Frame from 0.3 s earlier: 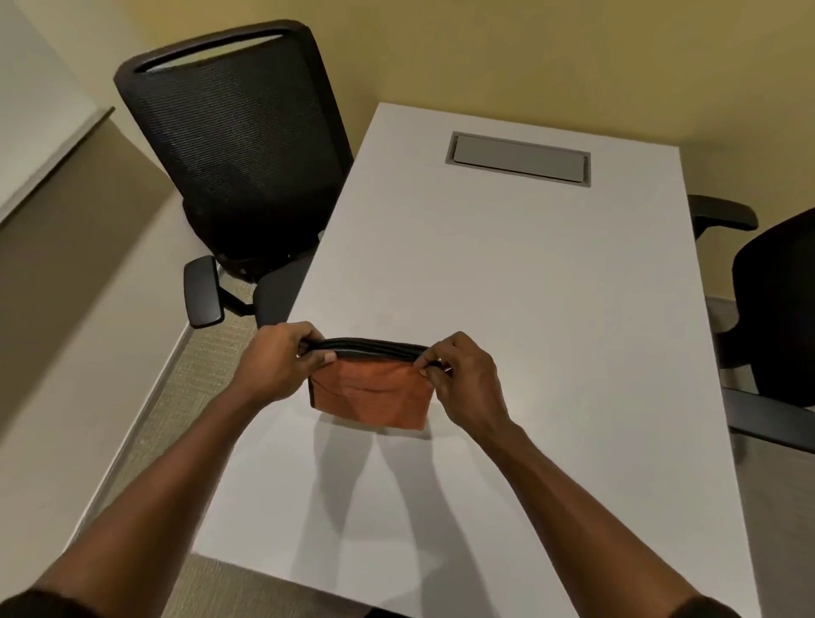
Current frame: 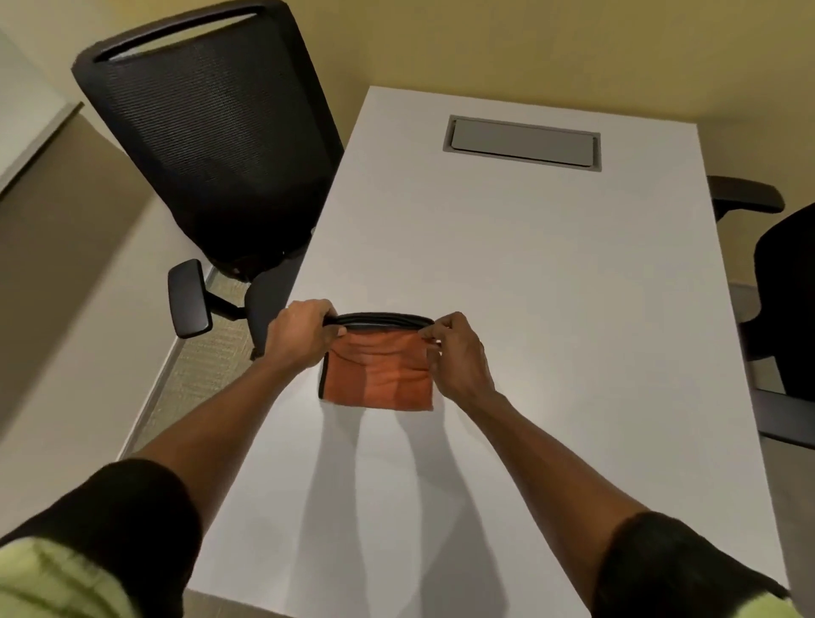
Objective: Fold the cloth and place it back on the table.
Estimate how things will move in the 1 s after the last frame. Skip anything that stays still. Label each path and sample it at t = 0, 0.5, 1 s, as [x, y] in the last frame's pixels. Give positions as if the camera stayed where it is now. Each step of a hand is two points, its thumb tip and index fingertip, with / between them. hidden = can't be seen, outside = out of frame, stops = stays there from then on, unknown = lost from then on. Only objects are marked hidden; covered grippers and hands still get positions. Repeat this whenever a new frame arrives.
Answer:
orange cloth with black trim: [378, 364] [383, 351] [376, 335]
left hand: [341, 326]/[333, 326] [373, 360]/[359, 305] [362, 372]/[351, 298]
right hand: [439, 348]/[426, 339] [406, 376]/[415, 332] [393, 372]/[407, 313]

